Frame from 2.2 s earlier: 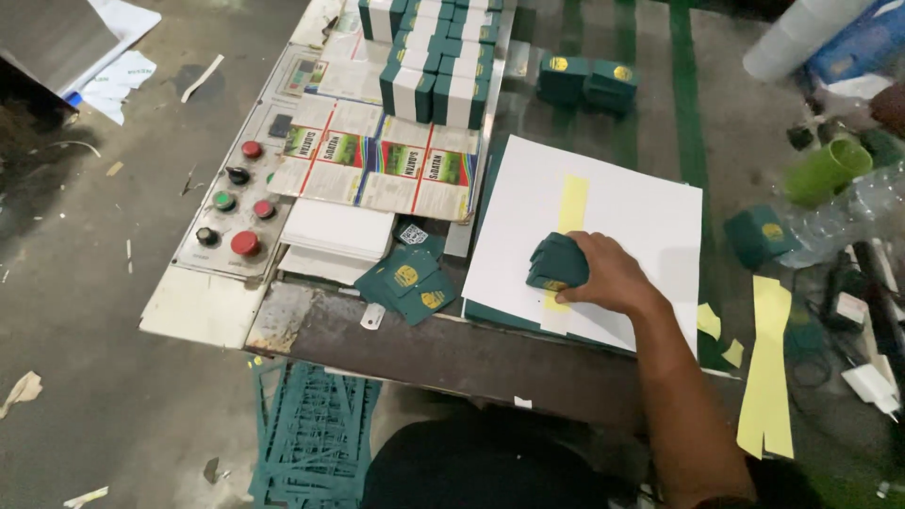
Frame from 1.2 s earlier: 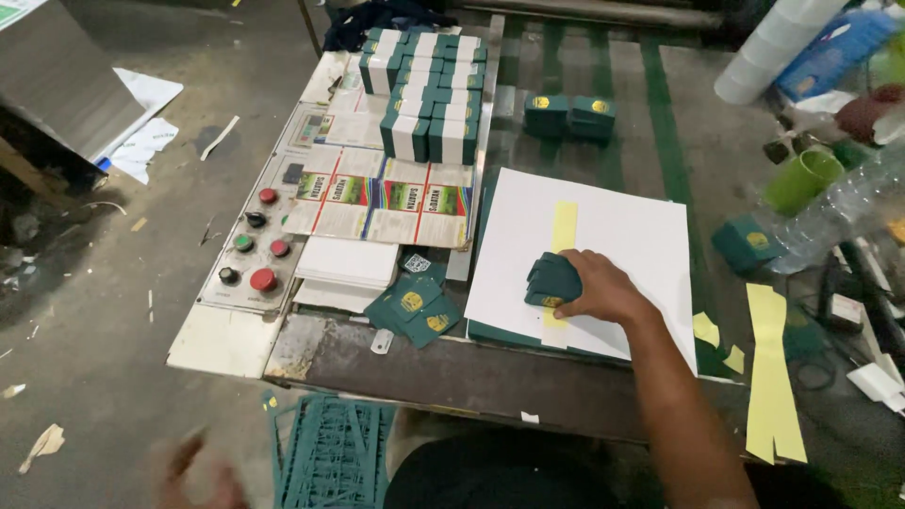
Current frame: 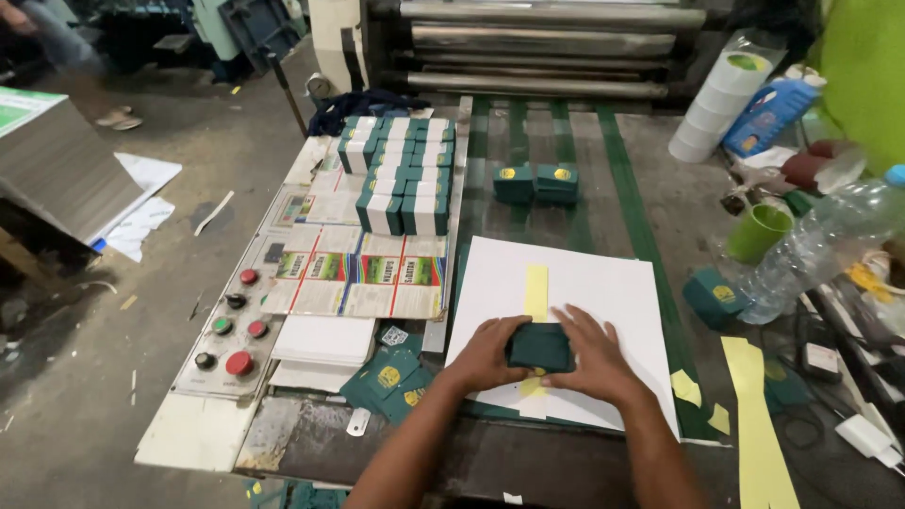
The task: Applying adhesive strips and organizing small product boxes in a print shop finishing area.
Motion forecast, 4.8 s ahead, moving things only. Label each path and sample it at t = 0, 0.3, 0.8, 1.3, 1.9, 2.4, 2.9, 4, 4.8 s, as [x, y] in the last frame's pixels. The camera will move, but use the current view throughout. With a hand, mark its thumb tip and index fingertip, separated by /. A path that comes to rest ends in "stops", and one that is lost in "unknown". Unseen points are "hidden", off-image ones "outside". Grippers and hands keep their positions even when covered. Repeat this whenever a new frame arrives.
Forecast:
stack of dark green cards: [539, 348] [544, 344] [545, 345] [546, 350] [548, 349] [546, 349] [545, 349] [543, 401] [551, 349]
left hand: [530, 377]/[526, 319] [536, 375]/[525, 306] [535, 378]/[520, 316] [534, 378]/[505, 315] [536, 381]/[513, 327] [531, 377]/[509, 327] [533, 376]/[512, 321] [517, 385]/[522, 389] [539, 343]/[503, 311]
right hand: [543, 390]/[550, 311] [542, 378]/[571, 312] [544, 376]/[568, 321] [544, 382]/[582, 321] [548, 383]/[583, 325] [550, 380]/[580, 326] [551, 382]/[582, 325] [589, 420]/[569, 401] [582, 347]/[586, 330]

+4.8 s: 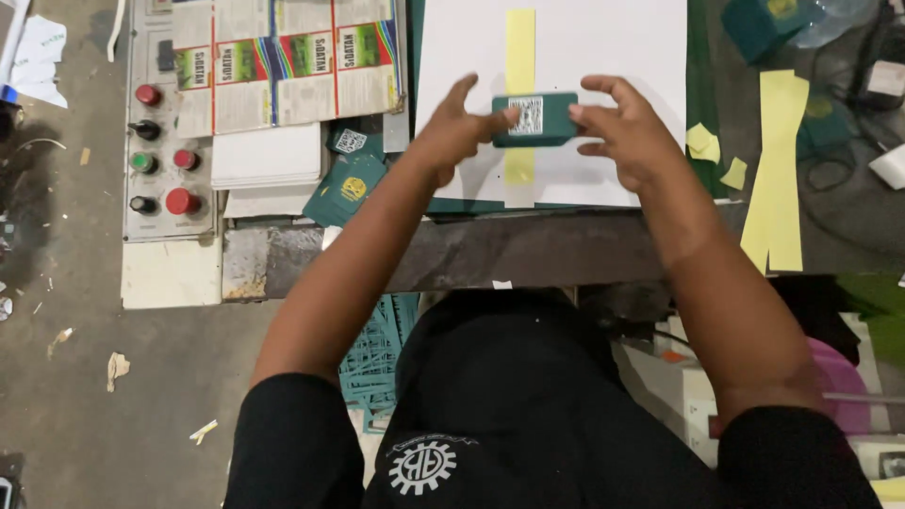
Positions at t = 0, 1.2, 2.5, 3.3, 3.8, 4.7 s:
stack of dark green cards: [536, 120] [535, 108] [524, 104] [527, 116] stops
yellow-backed adhesive strip: [520, 71] [520, 71] [517, 97] [515, 117] [514, 104] [511, 99]
left hand: [518, 114]/[473, 81] [525, 114]/[515, 76] [512, 124]/[508, 86] [508, 136]/[515, 106] stops
right hand: [574, 110]/[581, 87] [562, 101]/[565, 82] [543, 119]/[530, 110] [544, 139]/[532, 119] [528, 124]/[533, 125] [518, 153]/[524, 142]

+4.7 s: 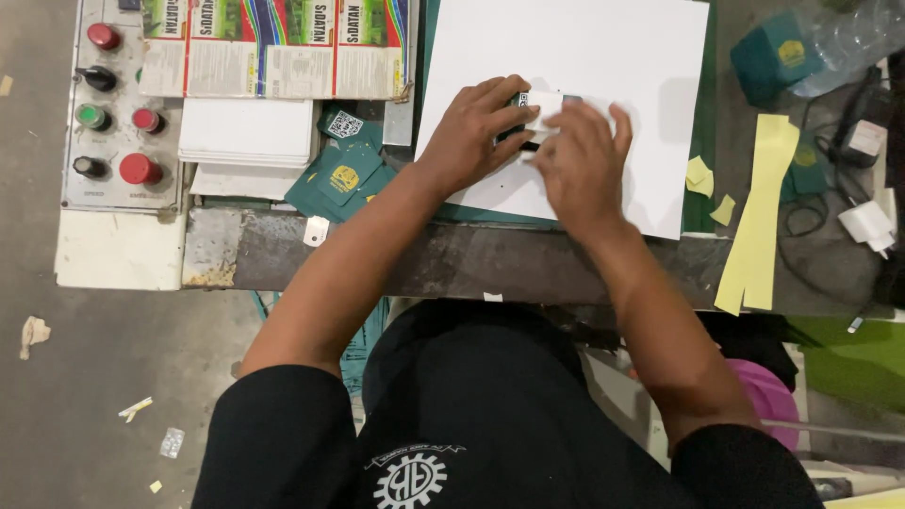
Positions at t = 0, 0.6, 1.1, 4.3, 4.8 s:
yellow-backed adhesive strip: [544, 109] [538, 123] [543, 128] hidden hidden
left hand: [528, 138]/[531, 111] [520, 137]/[533, 108] [521, 143]/[529, 82] [477, 292]/[495, 272] [525, 300]/[518, 237]
right hand: [531, 160]/[541, 151] [544, 115]/[561, 116] [534, 110]/[552, 50] unknown

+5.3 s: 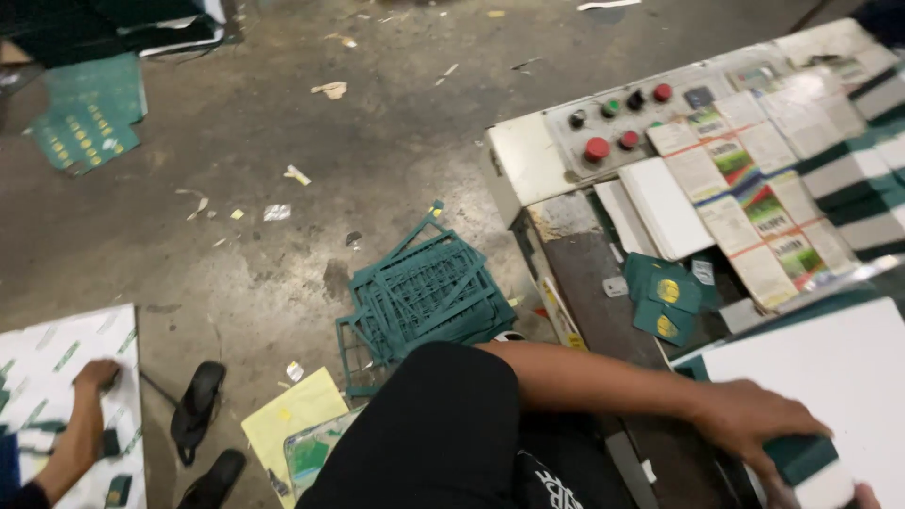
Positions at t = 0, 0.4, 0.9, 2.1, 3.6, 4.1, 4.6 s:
stack of dark green cards: [809, 471] [780, 454] [773, 447] [750, 467] [628, 251] [625, 251] [616, 241]
yellow-backed adhesive strip: [824, 489] [785, 453] [777, 446] [754, 471] [636, 254] [627, 254] [623, 248]
left hand: [778, 484]/[836, 433] [749, 456]/[790, 395] [739, 447]/[776, 388] [712, 467]/[775, 415] [624, 265]/[609, 252] [617, 260]/[606, 257] [609, 255]/[603, 238]
right hand: [810, 494]/[856, 470] [745, 469]/[838, 481] [741, 460]/[813, 469] [718, 502]/[819, 502] [664, 392]/[672, 379] unknown

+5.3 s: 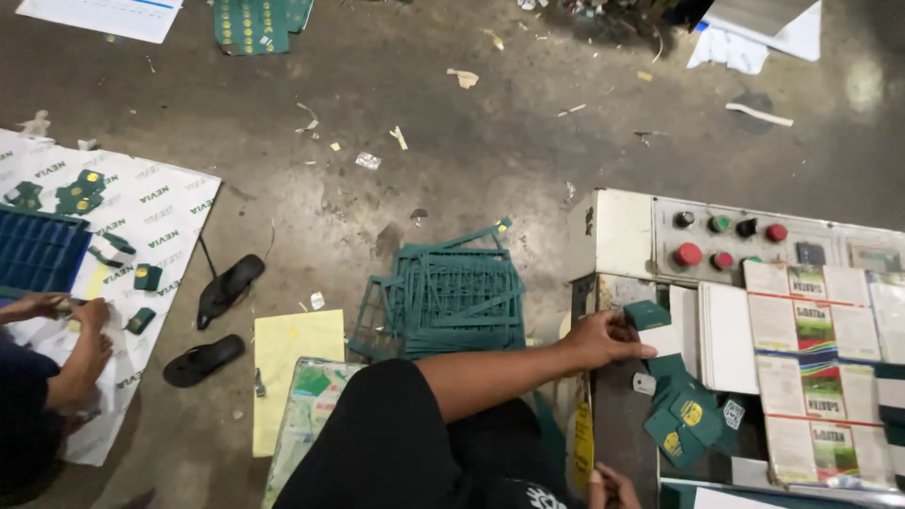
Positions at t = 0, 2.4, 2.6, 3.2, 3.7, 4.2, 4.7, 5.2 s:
stack of dark green cards: [655, 338] outside stops
yellow-backed adhesive strip: [659, 341] outside stops
left hand: [648, 352]/[633, 336] [794, 467]/[791, 460] [714, 478]/[708, 471] outside outside outside outside outside

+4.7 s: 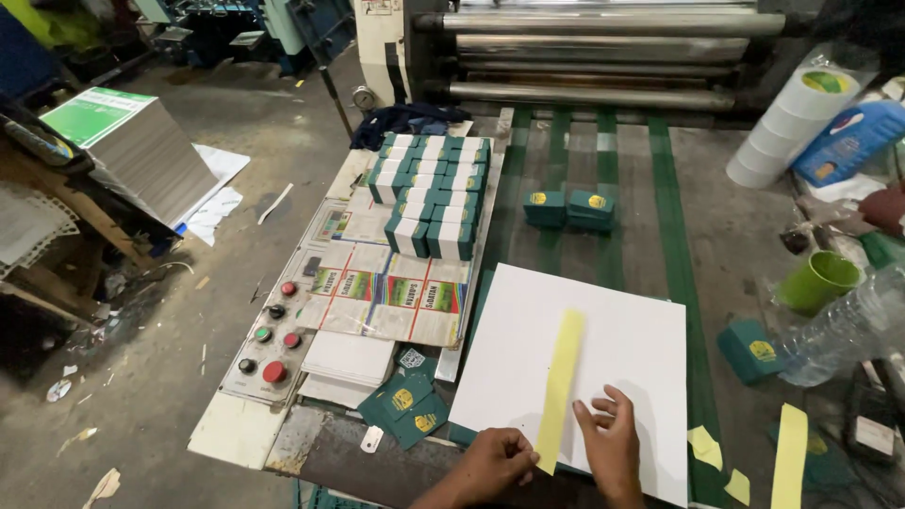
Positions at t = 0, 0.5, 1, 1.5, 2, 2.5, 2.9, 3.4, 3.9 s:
yellow-backed adhesive strip: [559, 392] [522, 355] [537, 365] [522, 365] [532, 365] [553, 363] stops
left hand: [535, 455]/[531, 464] [530, 437]/[530, 444] [534, 441]/[532, 443] [536, 453]/[537, 453] [539, 446]/[536, 446] [533, 451]/[523, 450] [535, 453]/[532, 449] [542, 449]/[541, 450] [538, 428]/[530, 450]
right hand: [574, 408]/[591, 395] [539, 443]/[547, 421] [542, 443]/[550, 416] [547, 443]/[555, 426] [547, 441]/[561, 433] [543, 447]/[557, 438] [559, 454]/[551, 440] [551, 451]/[553, 443] [655, 438]/[664, 437]

